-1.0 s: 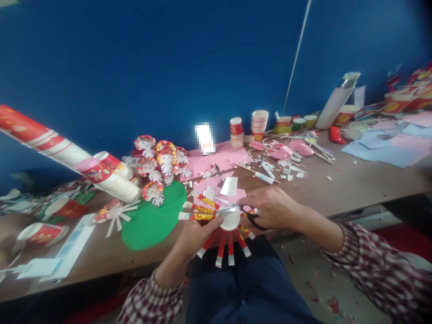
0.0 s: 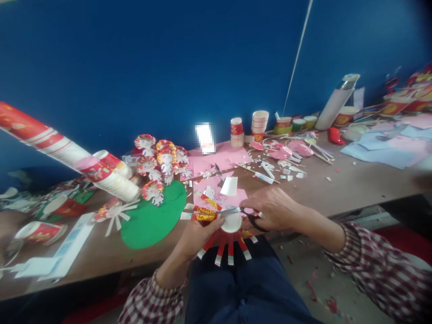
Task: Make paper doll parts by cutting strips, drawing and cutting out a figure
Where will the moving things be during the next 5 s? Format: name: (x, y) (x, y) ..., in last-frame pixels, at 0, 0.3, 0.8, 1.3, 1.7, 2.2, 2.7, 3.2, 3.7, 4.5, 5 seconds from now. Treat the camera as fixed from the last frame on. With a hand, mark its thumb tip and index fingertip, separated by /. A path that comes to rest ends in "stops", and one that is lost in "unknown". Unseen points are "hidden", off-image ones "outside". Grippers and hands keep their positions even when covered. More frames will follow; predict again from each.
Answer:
paper cup cut into radial strips: (231, 222) (230, 222) (231, 222) (230, 222) (230, 222) (231, 223) (233, 225) (233, 225) (234, 226) (227, 216) (224, 217)
black-handled scissors: (240, 211) (240, 210) (241, 210) (241, 212) (240, 212) (241, 212) (242, 213) (242, 213) (243, 213) (258, 185) (270, 186)
left hand: (222, 218)/(221, 213) (223, 217)/(222, 210) (222, 217)/(222, 210) (222, 217)/(220, 212) (222, 218)/(221, 212) (222, 219)/(221, 214) (225, 220)/(224, 213) (225, 220)/(225, 213) (226, 220)/(225, 213) (220, 219)/(218, 217) (210, 227)/(225, 226)
right hand: (248, 217)/(247, 211) (251, 216)/(250, 212) (255, 215)/(254, 213) (253, 219)/(254, 215) (256, 218)/(256, 217) (255, 218)/(258, 218) (257, 220)/(255, 216) (258, 218)/(256, 216) (255, 219)/(256, 218) (258, 196)/(259, 191) (270, 193)/(273, 180)

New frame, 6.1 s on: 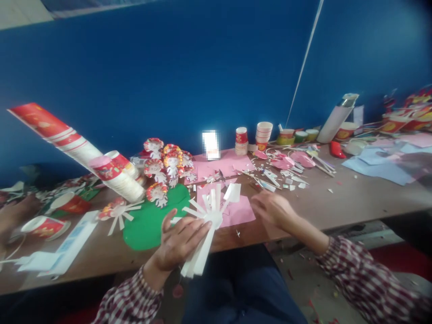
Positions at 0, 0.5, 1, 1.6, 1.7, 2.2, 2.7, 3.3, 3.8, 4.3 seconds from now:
paper cup cut into radial strips: (213, 220) (228, 227) (235, 207) (235, 209) (235, 207) (224, 219) (222, 222) (204, 207) (188, 189) hidden
left hand: (201, 230)/(212, 224) (215, 237)/(228, 233) unknown
right hand: (254, 207)/(252, 204) (232, 228)/(229, 223) (234, 209)/(236, 205) (237, 200)/(238, 203) (237, 200)/(239, 203) (228, 217)/(230, 218) (228, 217)/(229, 223) (230, 234)/(229, 234) (245, 244)/(245, 246) (243, 243)/(244, 250)

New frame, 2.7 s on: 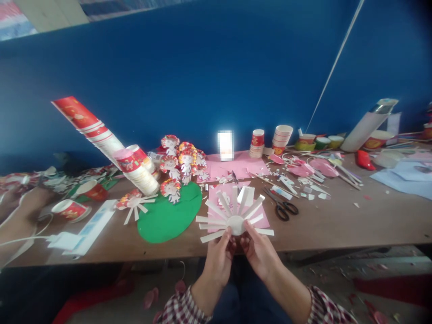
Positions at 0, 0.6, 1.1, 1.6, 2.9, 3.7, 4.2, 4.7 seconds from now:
paper cup cut into radial strips: (235, 224) (217, 207) (201, 188) hidden (199, 192) stops
white piece of cup paper: (246, 195) (246, 195) (246, 195) (246, 195) (245, 198) (212, 212) (216, 215) (215, 214)
red and white doll figure cutout: hidden hidden (227, 200) (227, 200) (227, 200) (227, 200) (230, 197) (219, 192)
left hand: (232, 227)/(231, 229) (213, 209)/(210, 211) (199, 189)/(195, 188) unknown
right hand: (244, 221)/(243, 227) (244, 238)/(243, 237) (260, 251)/(259, 253) (258, 250)/(258, 257) (254, 210)/(248, 209) (255, 216)/(254, 215) (233, 206)/(233, 206) (232, 196)/(228, 200)

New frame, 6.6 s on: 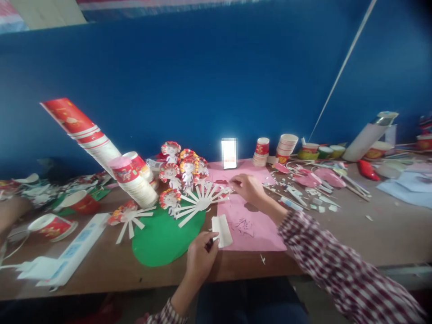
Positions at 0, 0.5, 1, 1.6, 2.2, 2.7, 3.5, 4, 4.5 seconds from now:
white piece of cup paper: (222, 231) (240, 221) (235, 221) (234, 216) (233, 216) (233, 216) (236, 220) (244, 215) (253, 210)
red and white doll figure cutout: (222, 183) (260, 206) (247, 216) (243, 228) (242, 227) (242, 228) (241, 231) (245, 227) (255, 235)
left hand: (216, 239)/(219, 235) (237, 228)/(237, 221) (238, 243)/(240, 235) (237, 244)/(239, 238) (237, 244)/(238, 237) (237, 244)/(239, 238) (240, 247)/(241, 246) (239, 246)/(240, 244) (239, 237)/(233, 221)
right hand: (234, 183)/(231, 183) (269, 213)/(268, 214) (256, 221)/(252, 221) (251, 233)/(251, 232) (252, 225)/(255, 222) (251, 224)/(249, 220) (247, 229)/(246, 231) (257, 222)/(254, 218) (268, 211)/(267, 208)

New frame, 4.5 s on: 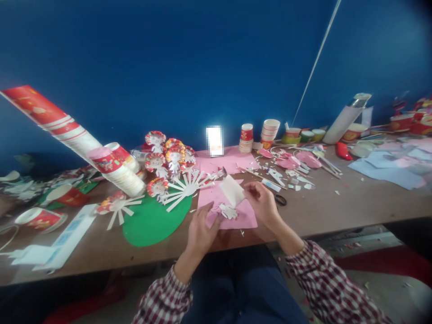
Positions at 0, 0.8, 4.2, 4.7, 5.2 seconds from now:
white piece of cup paper: (232, 191) (229, 226) outside (254, 303) (249, 249)
left hand: (220, 215)/(214, 202) (218, 214)/(226, 211) unknown
right hand: (246, 191)/(245, 188) (238, 220)/(237, 222) outside unknown

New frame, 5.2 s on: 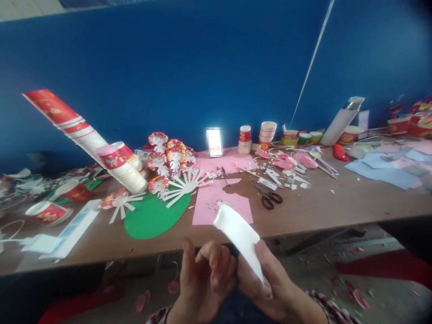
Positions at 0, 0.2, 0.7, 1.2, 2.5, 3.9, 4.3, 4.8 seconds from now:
white piece of cup paper: (239, 236) (235, 233) (231, 236) (209, 214) (220, 192) (225, 194) stops
left hand: (190, 240)/(216, 269) (215, 241)/(229, 240) (224, 239)/(224, 250) (204, 217)/(203, 221) (220, 202)/(220, 195) (224, 210)/(228, 202) (223, 209)/(225, 203) (224, 209)/(224, 204)
right hand: (257, 243)/(255, 278) (244, 240)/(248, 269) (242, 237)/(244, 253) (239, 225)/(237, 223) (230, 202)/(233, 197) (232, 189)/(230, 191) (226, 197)/(227, 197) (234, 191)/(232, 188)

